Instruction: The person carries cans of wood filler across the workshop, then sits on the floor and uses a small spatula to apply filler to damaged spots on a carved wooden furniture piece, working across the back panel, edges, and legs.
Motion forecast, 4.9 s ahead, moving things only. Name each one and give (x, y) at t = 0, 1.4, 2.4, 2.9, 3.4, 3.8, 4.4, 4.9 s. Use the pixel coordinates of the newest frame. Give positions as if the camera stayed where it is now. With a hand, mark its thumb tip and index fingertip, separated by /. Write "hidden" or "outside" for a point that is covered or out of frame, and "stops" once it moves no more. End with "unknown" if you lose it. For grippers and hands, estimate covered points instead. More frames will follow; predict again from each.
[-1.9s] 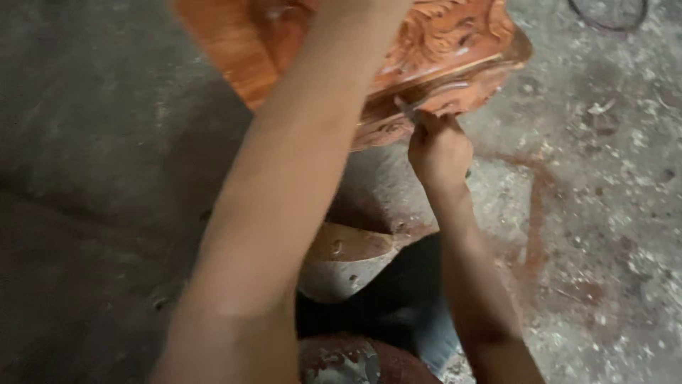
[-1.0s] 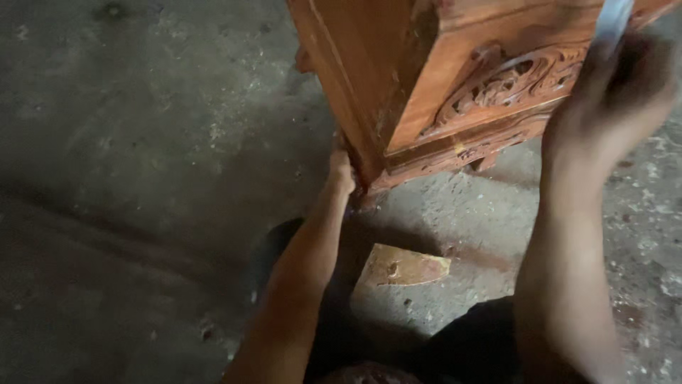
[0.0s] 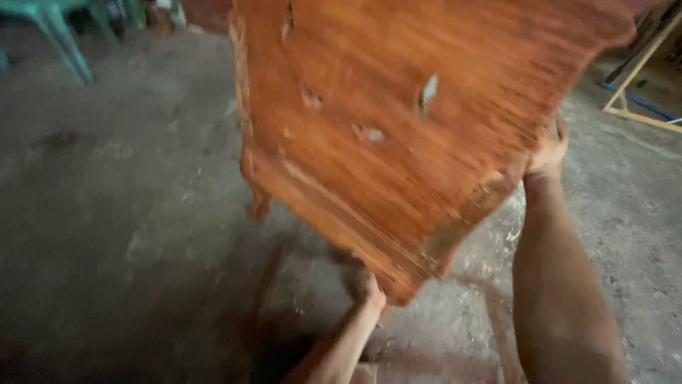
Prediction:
carved wooden chair: (389, 112) (378, 86) (375, 68) (374, 47) (375, 24) stops
small metal spatula: hidden (547, 88) (517, 182) (522, 102) (530, 23) outside outside (504, 5)
left hand: (350, 246)/(362, 234) outside outside outside outside outside outside outside
right hand: (546, 102)/(529, 94) (548, 104)/(551, 105) (519, 207)/(524, 194) (532, 139)/(538, 111) (525, 71)/(541, 30) (536, 52)/outside (514, 64)/(536, 13) (488, 56)/(510, 15)

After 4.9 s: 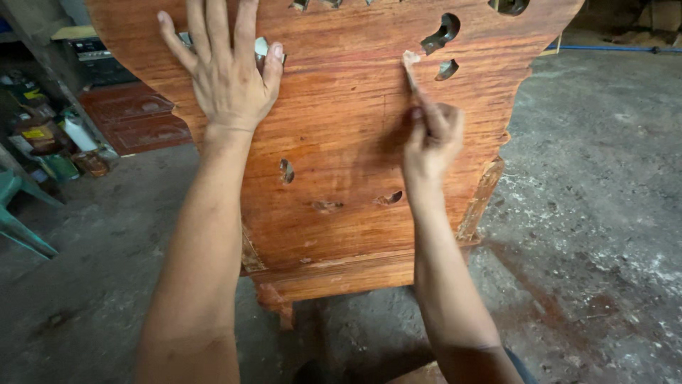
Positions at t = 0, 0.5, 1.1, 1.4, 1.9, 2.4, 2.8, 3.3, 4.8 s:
small metal spatula: (413, 83) (395, 81) (441, 65) (430, 73) (433, 78) (435, 75) (426, 71) stops
right hand: (418, 113)/(421, 89) (415, 113)/(413, 87) (465, 88)/(449, 64) (454, 109)/(441, 77) (425, 108)/(430, 81) (436, 109)/(437, 83) (429, 106)/(432, 77) (429, 106)/(426, 78) (435, 100)/(434, 72)

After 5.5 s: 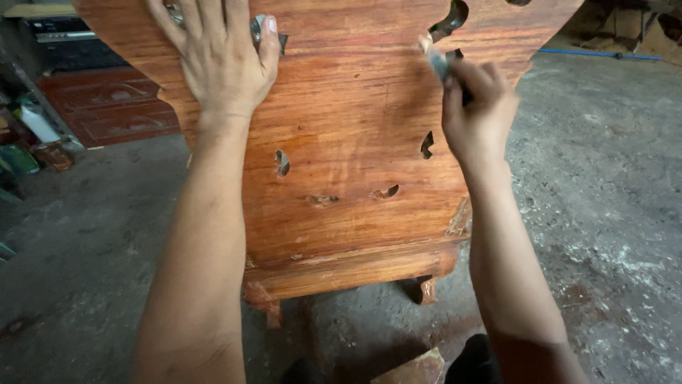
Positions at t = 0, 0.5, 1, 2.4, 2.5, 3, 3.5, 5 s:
small metal spatula: (439, 65) (427, 54) (406, 74) (395, 73) (419, 69) (397, 68) (402, 66) (368, 65)
right hand: (457, 82)/(453, 67) (455, 71)/(438, 52) (413, 112)/(413, 83) (409, 106)/(415, 75) (408, 108)/(414, 71) (412, 99)/(415, 61) (420, 100)/(421, 66) (362, 104)/(371, 74)

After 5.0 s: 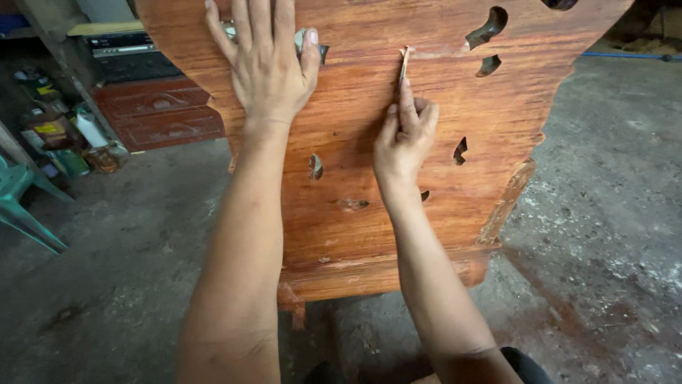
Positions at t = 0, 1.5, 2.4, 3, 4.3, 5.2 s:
small metal spatula: (403, 73) (401, 75) (413, 68) (341, 82) outside outside
left hand: (307, 32)/outside (313, 28)/outside (307, 29)/outside (314, 22)/outside (327, 3)/outside (332, 3)/outside
right hand: (396, 111)/(406, 81) (409, 94)/(403, 85) (412, 109)/(418, 75) (369, 112)/(354, 83) outside outside

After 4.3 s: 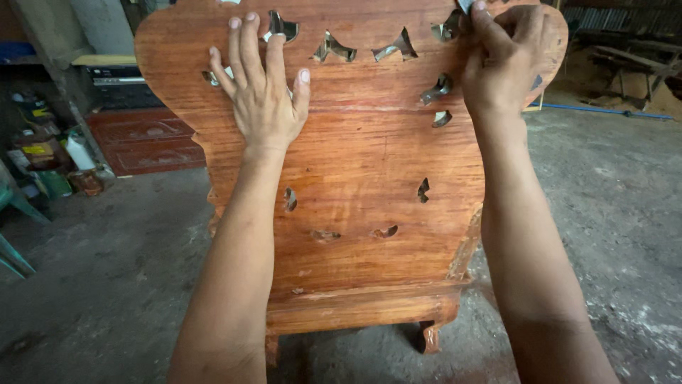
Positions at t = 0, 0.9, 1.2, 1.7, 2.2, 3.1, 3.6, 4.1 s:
small metal spatula: (466, 5) (453, 26) (461, 34) (441, 17) (465, 20) (469, 45) outside (454, 1)
left hand: (304, 61)/(281, 23) (309, 61)/(283, 18) (310, 61)/(284, 18) (313, 61)/(283, 19) (313, 62)/(281, 18) (311, 64)/(280, 9) stops
right hand: (488, 38)/(478, 6) (466, 49)/(461, 29) (471, 54)/(471, 37) (456, 61)/(455, 27) (457, 52)/(459, 19) (474, 71)/(474, 46) (459, 23)/outside (455, 18)/outside

